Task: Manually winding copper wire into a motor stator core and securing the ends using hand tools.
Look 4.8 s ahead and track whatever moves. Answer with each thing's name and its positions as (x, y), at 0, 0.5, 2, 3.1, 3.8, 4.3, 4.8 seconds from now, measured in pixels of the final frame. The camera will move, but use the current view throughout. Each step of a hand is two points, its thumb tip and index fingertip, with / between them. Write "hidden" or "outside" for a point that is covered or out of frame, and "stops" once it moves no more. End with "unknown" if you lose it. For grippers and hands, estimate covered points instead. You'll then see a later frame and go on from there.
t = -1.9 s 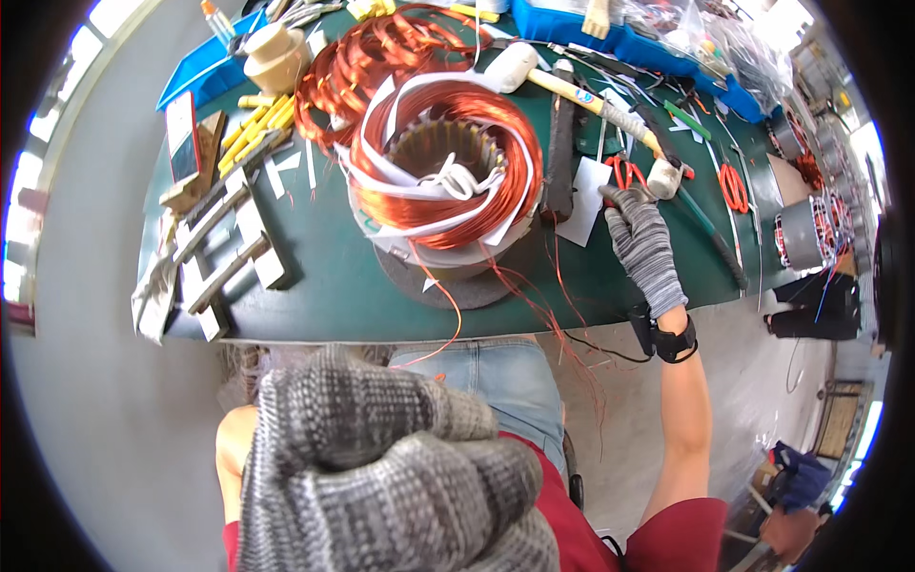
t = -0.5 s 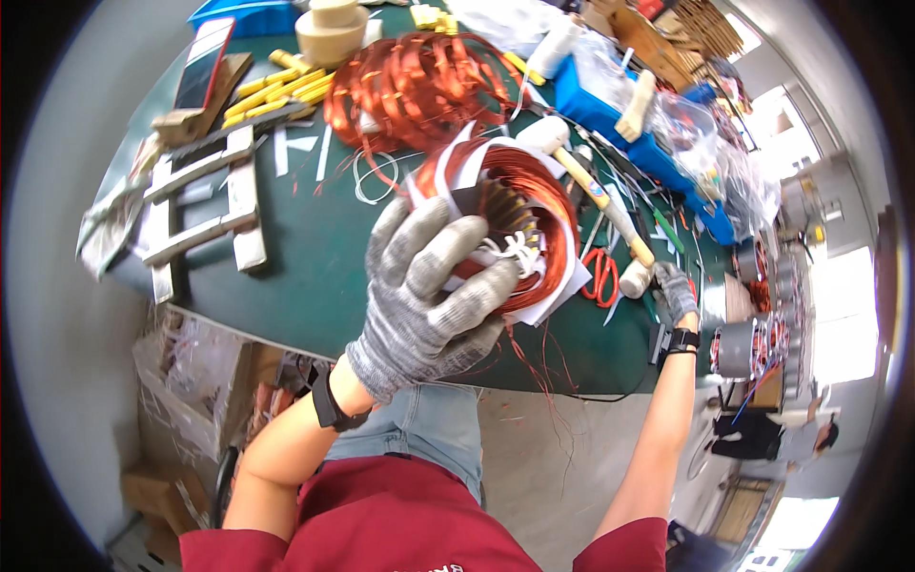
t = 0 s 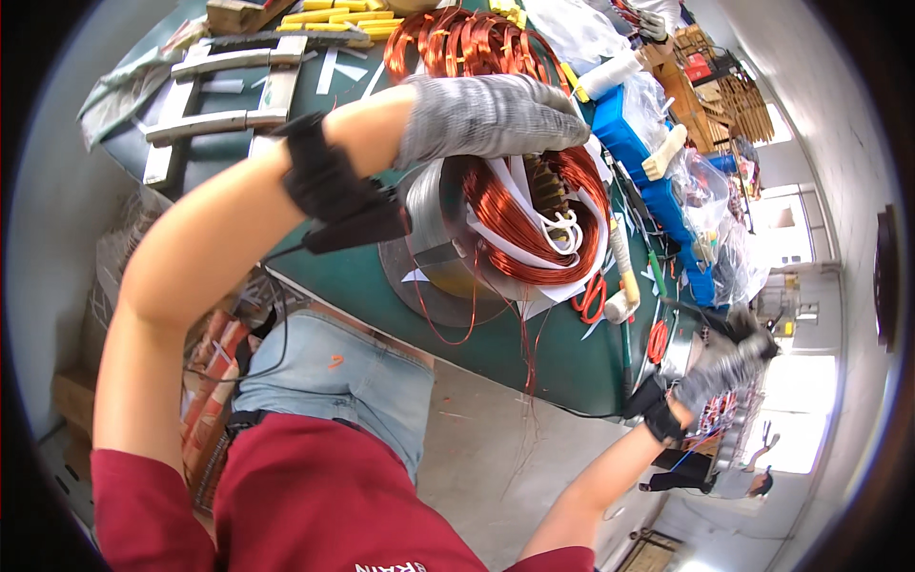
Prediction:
motor stator with copper windings: (508, 222) (538, 237) (545, 243) (538, 241) (513, 219) (499, 199) (557, 219)
black-handled flat metal tool: (722, 326) (776, 332) (720, 179) (664, 148) (640, 263) (620, 255) (623, 277)
white insulation paper sheet: (575, 300) (575, 300) (575, 300) (575, 300) (575, 300) (575, 300) (539, 295)
left hand: (544, 142)/(572, 135) (564, 161)/(589, 154) (588, 175)/(605, 174) (593, 164)/(610, 167) (561, 135)/(567, 141) (578, 139)/(584, 143) (549, 282)/(642, 226)
right hand: (756, 335)/(747, 325) (818, 340)/(775, 337) (732, 107)/(707, 135) (625, 194)/(624, 186) (631, 256)/(647, 244) (560, 300)/(583, 290) (550, 322)/(568, 312)

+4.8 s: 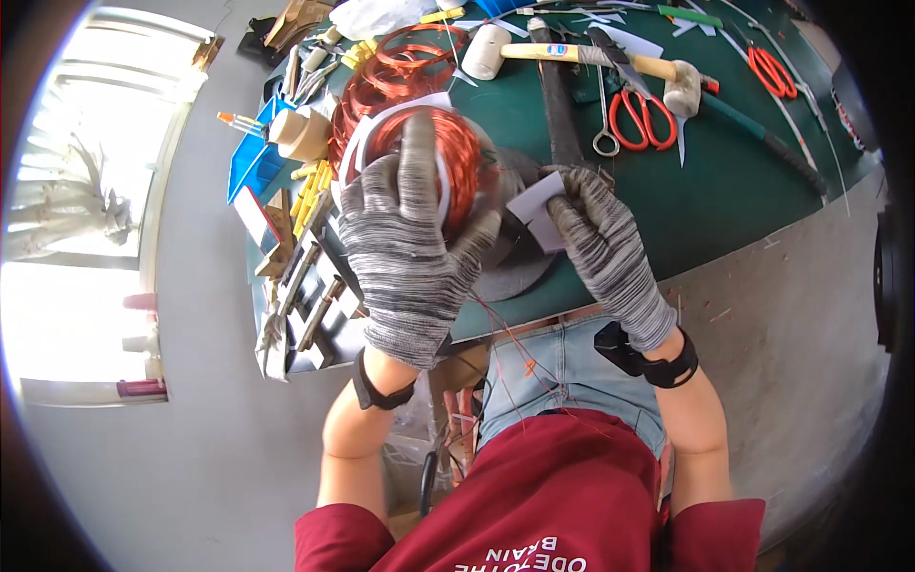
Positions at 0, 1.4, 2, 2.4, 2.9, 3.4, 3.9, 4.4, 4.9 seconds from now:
motor stator with copper windings: (436, 179) (417, 207) (433, 206) (448, 203) (471, 191) (468, 192) (454, 198) (440, 198) (431, 211)
white insulation paper sheet: (539, 209) (516, 166) (491, 87) (473, 81) (455, 79) (441, 84) (436, 95) (429, 101) hidden
left hand: (485, 217)/(422, 122) (345, 166)/(363, 126) (399, 184)/(392, 132) (386, 161)/(402, 118) (392, 144)/(401, 103) (395, 151)/(405, 110) (387, 157)/(395, 115) (369, 130)/(399, 105) (394, 128)/(417, 127)
right hand: (557, 225)/(556, 201) (471, 125)/(463, 110) (475, 104)/(475, 95) (470, 99)/(469, 94) (465, 101)/(446, 90) (451, 91)/(449, 83) (457, 88)/(439, 85) (476, 91)/(439, 61) (468, 140)/(404, 110)

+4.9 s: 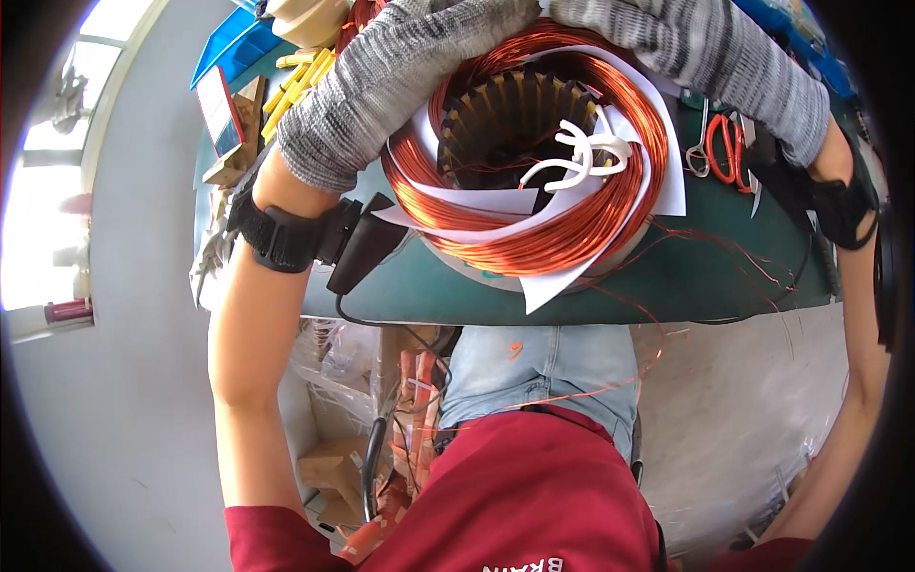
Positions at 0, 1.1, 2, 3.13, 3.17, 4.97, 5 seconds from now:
motor stator with copper windings: (526, 150) (541, 148) (539, 151) (573, 152) (573, 150) (595, 147) (601, 142)
black-handled flat metal tool: (756, 164) hidden hidden hidden hidden outside outside
white insulation paper sheet: hidden hidden (576, 9) (626, 11) (626, 11) hidden hidden
left hand: (547, 7)/(543, 26) (459, 58)/(486, 55) (506, 4)/outside (542, 11)/(569, 1) (542, 15)/(568, 2) (588, 7)/outside (594, 11)/outside
right hand: (619, 82)/outside (699, 86)/(607, 10) (651, 48)/(595, 27) unknown

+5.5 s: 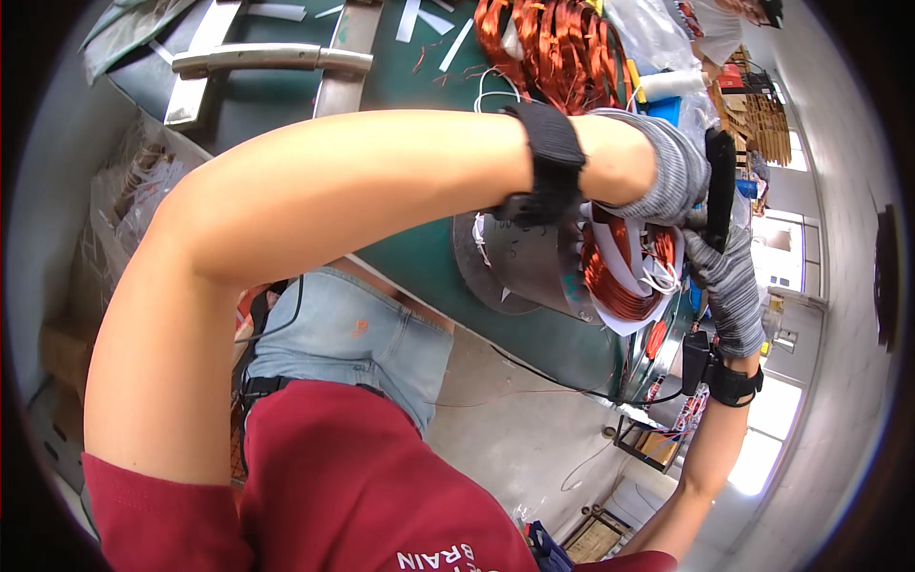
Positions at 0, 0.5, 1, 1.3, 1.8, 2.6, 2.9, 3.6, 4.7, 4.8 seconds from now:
motor stator with copper windings: (600, 257) (586, 213) (586, 211) (575, 221) (583, 212) (590, 216) (585, 226) (599, 234) (597, 243) (593, 238)
black-handled flat metal tool: (718, 197) (705, 212) (682, 169) (677, 156) (681, 200) (708, 214) (761, 313) (727, 207) (698, 194) (694, 188)
left hand: (662, 205)/(673, 209) (670, 129)/(678, 109) (652, 155)/(657, 149) (637, 160)/(638, 156) (638, 158)/(641, 149) (658, 173)/(655, 179) (655, 178)/(659, 179) (652, 181)/(669, 176) (658, 179)/(663, 193) (657, 180)/(664, 189)
right hand: (691, 236)/(687, 217) (668, 233)/(655, 212) (669, 200)/(679, 171) (658, 203)/(648, 180) (667, 224)/(667, 206) (687, 243)/(674, 217) (806, 349)/(790, 337) (773, 200)/(752, 215) (667, 219)/(659, 208) (666, 216)/(658, 206)

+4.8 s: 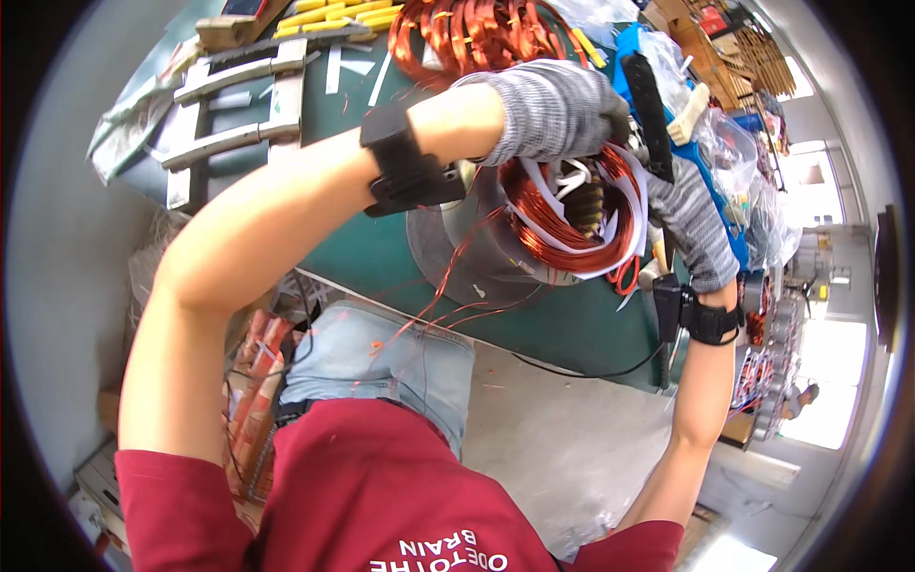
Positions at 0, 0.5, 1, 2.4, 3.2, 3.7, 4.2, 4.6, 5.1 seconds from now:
motor stator with copper windings: (555, 214) (549, 216) (532, 186) (521, 210) (535, 219) (535, 212) (526, 214) (545, 216) (533, 210)
black-handled flat metal tool: (650, 126) (627, 99) (649, 125) (620, 115) (635, 129) (637, 142) (624, 130) (662, 154) (670, 192)
left hand: (592, 131)/(612, 139) (586, 124)/(610, 132) (560, 111)/(584, 103) (560, 124)/(582, 134) (591, 146)/(603, 141) (604, 141)/(594, 139) (577, 139)/(592, 142) (590, 140)/(610, 133) (567, 133)/(575, 131)
right hand: (628, 167)/(621, 160) (623, 155)/(613, 150) (628, 161)/(622, 141) (608, 158)/(600, 142) (633, 187)/(631, 162) (627, 180)/(629, 152) (617, 168)/(609, 142) (624, 181)/(617, 160) (636, 213)/(639, 190)

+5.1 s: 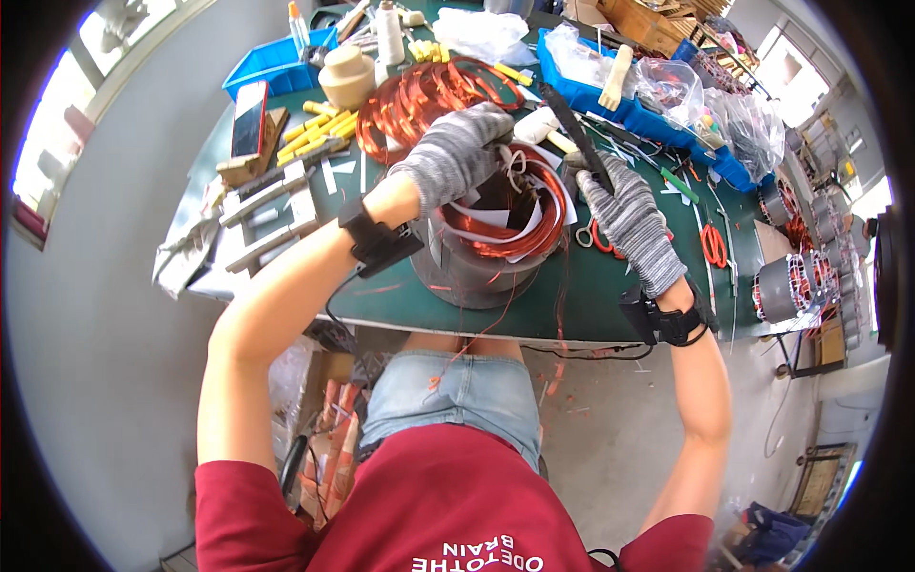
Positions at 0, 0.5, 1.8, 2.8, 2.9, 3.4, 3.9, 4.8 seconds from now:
motor stator with copper windings: (493, 212) (498, 204) (511, 223) (523, 205) (507, 203) (501, 204) (503, 208) (492, 212)
black-handled flat metal tool: (582, 143) (556, 123) (560, 124) (692, 231) stops
red-handled scissors: (603, 236) (603, 236) (603, 236) (621, 228) (613, 250) (673, 299) (595, 248) (592, 267)
left hand: (490, 146)/(495, 141) (499, 131)/(509, 129) (516, 155)/(532, 145) (506, 202)/(521, 162) (502, 210)/(515, 190) (527, 235)/(520, 221) (518, 151)/(526, 145) (538, 135)/(550, 118)
right hand: (580, 177)/(576, 158) (550, 152)/(548, 137) (559, 168)/(559, 151) (603, 245)/(610, 237) (608, 275)/(615, 266) (680, 314)/(682, 276) (577, 257)/(594, 218) (592, 275)/(591, 228)

